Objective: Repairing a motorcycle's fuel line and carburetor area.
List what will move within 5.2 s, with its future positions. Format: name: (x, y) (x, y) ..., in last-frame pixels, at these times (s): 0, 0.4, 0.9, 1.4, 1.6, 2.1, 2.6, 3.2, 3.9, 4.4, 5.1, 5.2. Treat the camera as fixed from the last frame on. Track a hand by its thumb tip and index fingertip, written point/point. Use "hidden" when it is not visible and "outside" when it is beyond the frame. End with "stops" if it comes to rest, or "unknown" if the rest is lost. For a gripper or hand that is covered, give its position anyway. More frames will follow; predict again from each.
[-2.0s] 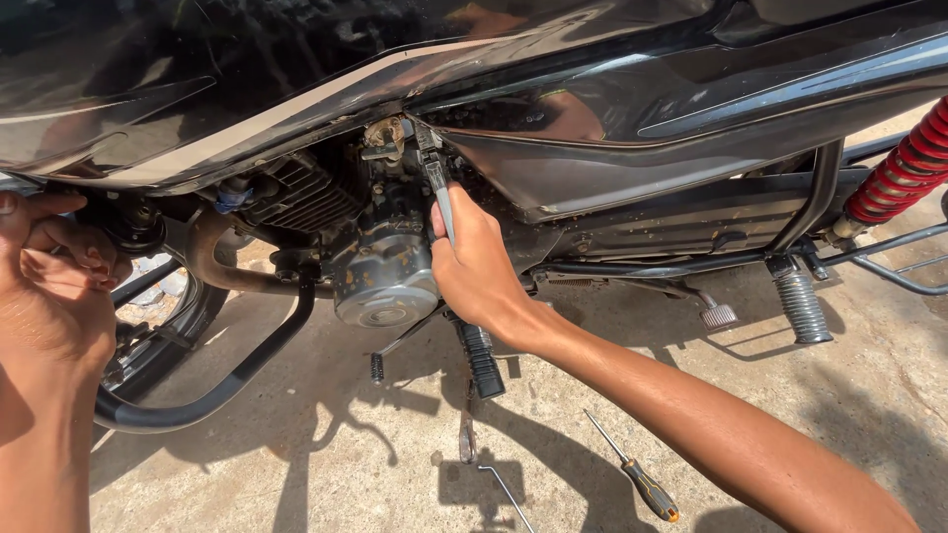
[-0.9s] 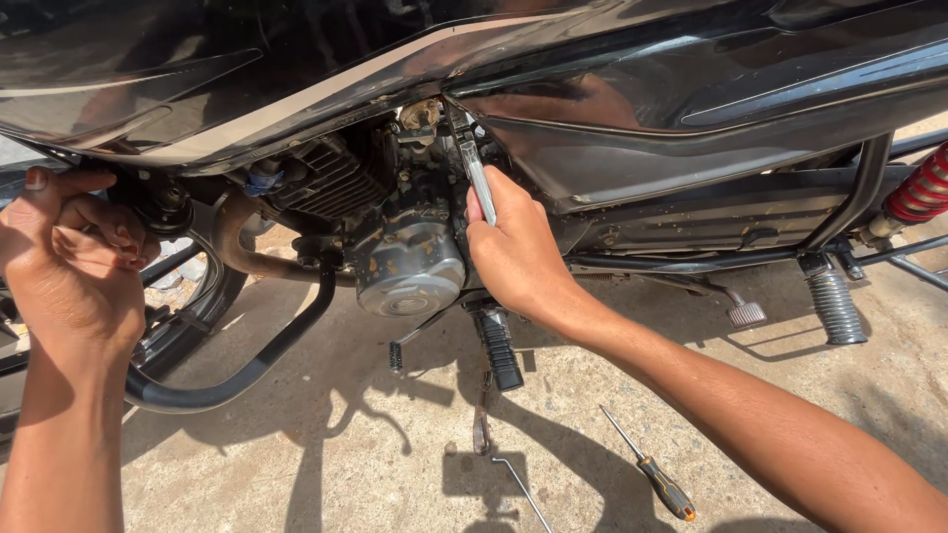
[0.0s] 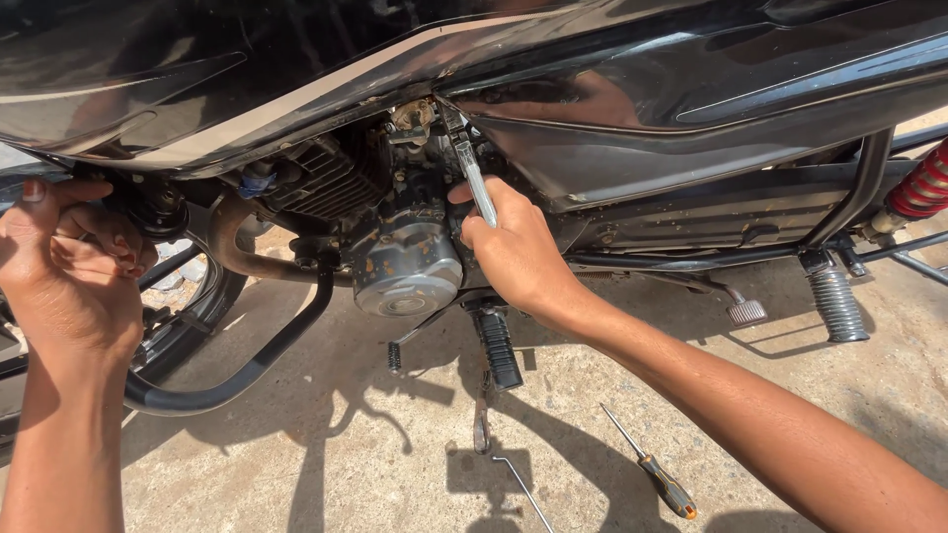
silver metal pliers: (477, 185) (463, 194) (453, 209) (490, 186) (482, 184) (470, 189) (455, 197) (466, 194) (469, 196) (470, 197) (477, 193) (465, 192)
left hand: (41, 201)/(103, 226) (20, 195)/(89, 213) outside/(65, 226) outside/(59, 209) outside/(68, 209) outside/(57, 215) outside/(52, 211) outside/(36, 192) outside/(21, 216) outside/(8, 213) outside/(14, 214) outside/(18, 217)
right hand: (474, 227)/(476, 194) (449, 235)/(457, 228) (444, 258)/(445, 234) (496, 232)/(476, 199) (491, 226)/(472, 188) (478, 234)/(459, 195) (452, 246)/(443, 202) (468, 237)/(462, 188) (470, 261)/(439, 200) (483, 254)/(445, 199) (461, 251)/(445, 200) (470, 249)/(449, 197)

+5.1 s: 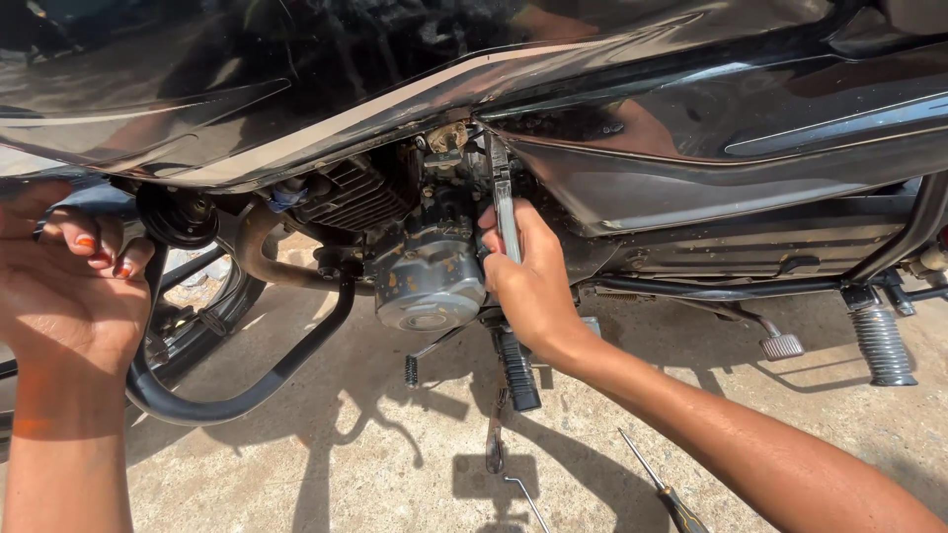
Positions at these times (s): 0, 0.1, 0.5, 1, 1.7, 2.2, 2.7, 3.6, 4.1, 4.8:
silver metal pliers: (507, 222) (496, 223) (486, 232) (471, 234) (468, 228) (467, 221) (457, 237) (476, 247) (486, 257) (496, 259)
short orange fuel hose: hidden hidden hidden hidden (445, 200) (514, 215) (444, 208) (448, 233) (451, 246) (524, 215)
left hand: (7, 214)/(59, 222) outside/(63, 225) outside/(67, 225) outside/(68, 223) outside/(69, 214) outside/(69, 214) outside/(64, 215) outside/(73, 215) outside/(67, 215) outside/(69, 221)
right hand: (488, 280)/(474, 227) (498, 280)/(479, 226) (496, 290)/(462, 234) (484, 283)/(444, 214) (467, 281)/(457, 258) (425, 273)/(423, 254) (465, 295)/(464, 274) (474, 326)/(462, 295) (480, 341)/(461, 308) (473, 329)/(465, 309)

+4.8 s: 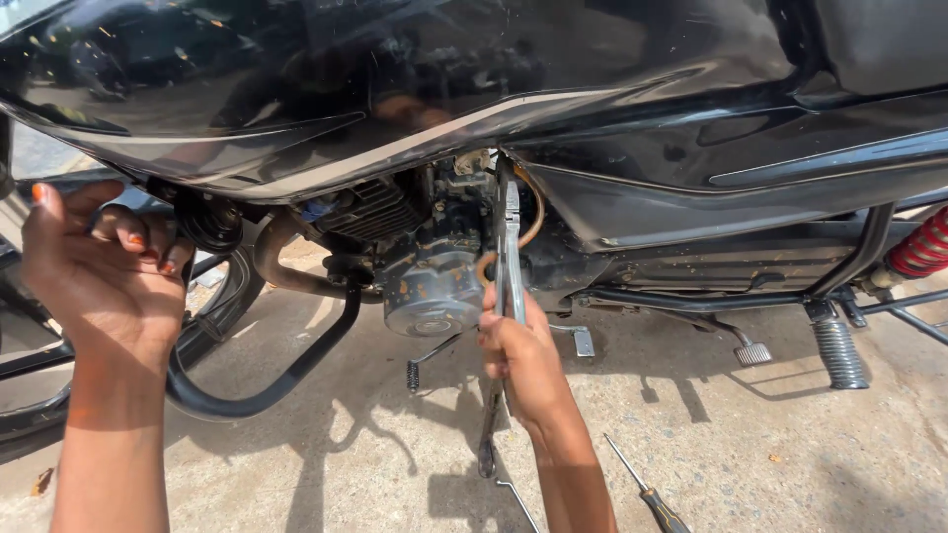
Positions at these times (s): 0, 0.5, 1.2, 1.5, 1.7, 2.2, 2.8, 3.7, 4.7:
silver metal pliers: (508, 259) (483, 240) (479, 232) (491, 230) (483, 229) (487, 226) (489, 220) (490, 222) (520, 419)
short orange fuel hose: (535, 219) (527, 216) (531, 214) (533, 213) (531, 215) (514, 196) hidden hidden (560, 360)
left hand: (35, 203)/(111, 218) (56, 201)/(123, 212) (51, 202)/(120, 213) (48, 201)/(119, 210) (52, 202)/(121, 212) (57, 205)/(126, 212) (45, 209)/(117, 221) (23, 207)/(105, 223) (44, 203)/(115, 214)
right hand: (487, 323)/(479, 305) (454, 273)/(461, 222) (459, 295)/(468, 273) (474, 275)/(456, 252) (469, 271)/(450, 222) (475, 265)/(466, 249) (475, 272)/(462, 236) (487, 278)/(462, 244) (443, 472)/(434, 474)

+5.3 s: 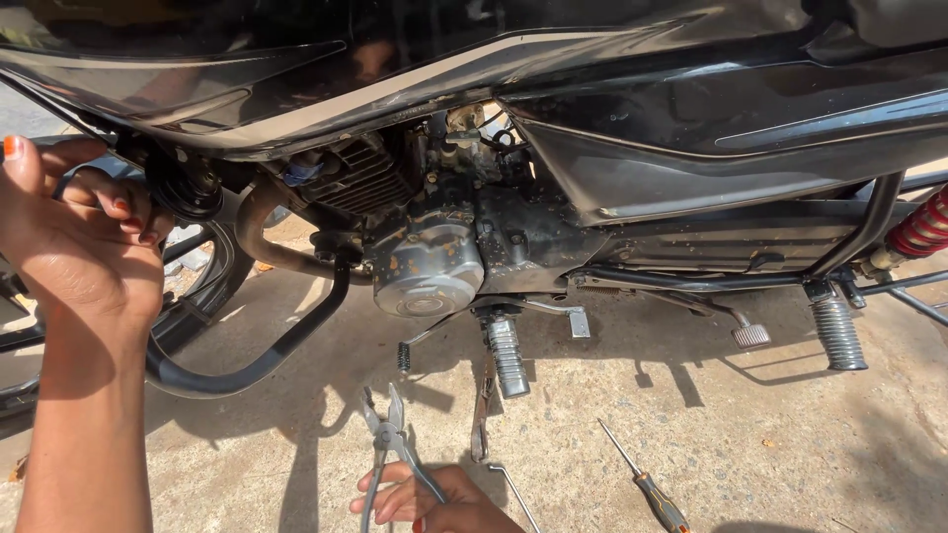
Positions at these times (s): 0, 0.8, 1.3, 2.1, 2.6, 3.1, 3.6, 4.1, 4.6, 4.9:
silver metal pliers: (393, 459) (502, 192) (507, 189) (515, 198) (512, 180) (515, 176) (523, 185) (524, 190) (526, 183) (507, 190)
left hand: (23, 165)/(101, 178) (6, 157)/(91, 171) outside/(79, 181) (19, 162)/(72, 171) (38, 165)/(82, 184) (44, 161)/(83, 182) (4, 147)/(86, 172) (6, 147)/(88, 173) (9, 147)/(95, 172) outside/(85, 170)
right hand: (427, 520)/(397, 517) (497, 219)/(488, 200) (506, 223)/(498, 209) (513, 237)/(500, 181) (515, 217)/(500, 202) (524, 208)/(516, 210) (515, 208)/(499, 194) (502, 213)/(490, 203) (515, 206)/(503, 198) (509, 212)/(499, 209)

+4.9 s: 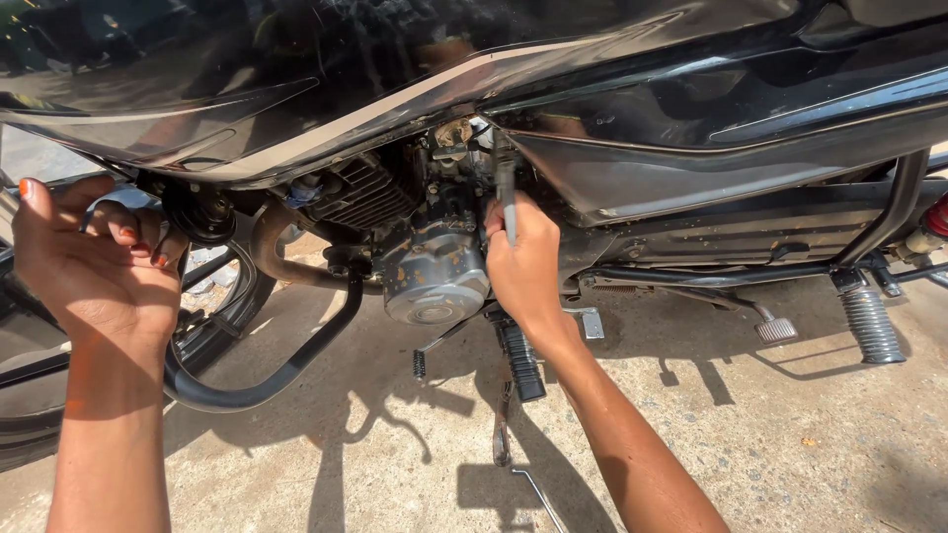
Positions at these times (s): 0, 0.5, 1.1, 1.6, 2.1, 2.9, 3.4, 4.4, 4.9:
silver metal pliers: (508, 204) (520, 195) (526, 199) (529, 190) (512, 187) (507, 184) (512, 179) (503, 190) (496, 187)
left hand: (32, 197)/(110, 211) (28, 197)/(111, 215) (13, 197)/(96, 215) (12, 193)/(99, 210) (11, 197)/(99, 214) (14, 204)/(97, 221) (18, 206)/(102, 222) (9, 200)/(91, 215) (8, 188)/(89, 213)
right hand: (512, 226)/(502, 224) (518, 219)/(506, 212) (516, 222)/(505, 217) (521, 221)/(507, 216) (504, 223)/(489, 217) (506, 206)/(491, 198) (504, 205)/(488, 200) (503, 225)/(479, 201) (503, 229)/(483, 202)

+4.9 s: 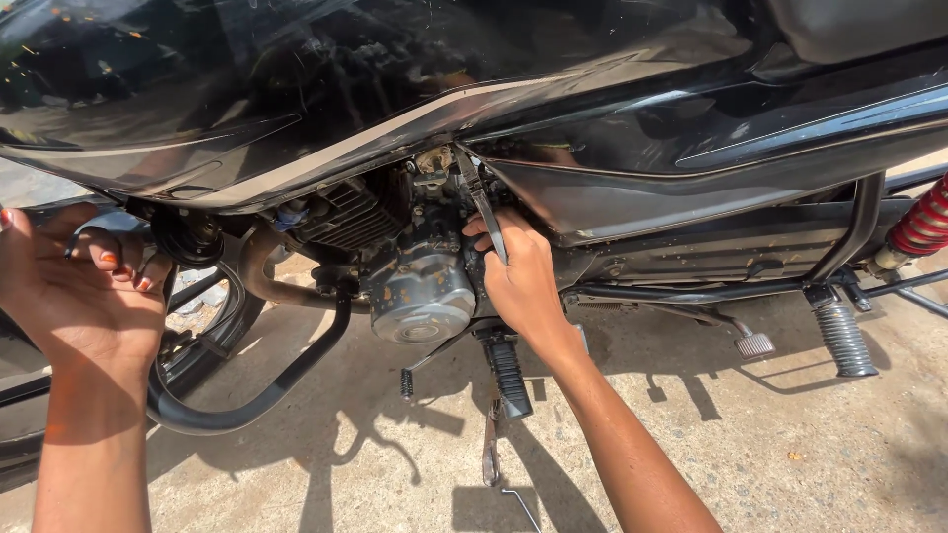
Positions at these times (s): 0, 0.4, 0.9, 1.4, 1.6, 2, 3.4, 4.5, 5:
silver metal pliers: (487, 215) (482, 220) (490, 218) (486, 219) (487, 218) (492, 216) (497, 216) (502, 332) (477, 465)
left hand: (7, 223)/(86, 245) (52, 241)/(80, 245) (67, 236)/(90, 241) (52, 239)/(77, 259) (36, 239)/(78, 244) (25, 241)/(87, 244) (13, 236)/(92, 245) (115, 262)/(126, 276) (393, 198)/(347, 198)
right hand: (495, 255)/(475, 229) (488, 243)/(487, 220) (496, 249)/(489, 238) (488, 253)/(489, 275) (490, 245)/(483, 241) (476, 213)/(483, 229) (484, 219)/(481, 231) (474, 339)/(473, 334) (462, 462)/(468, 461)

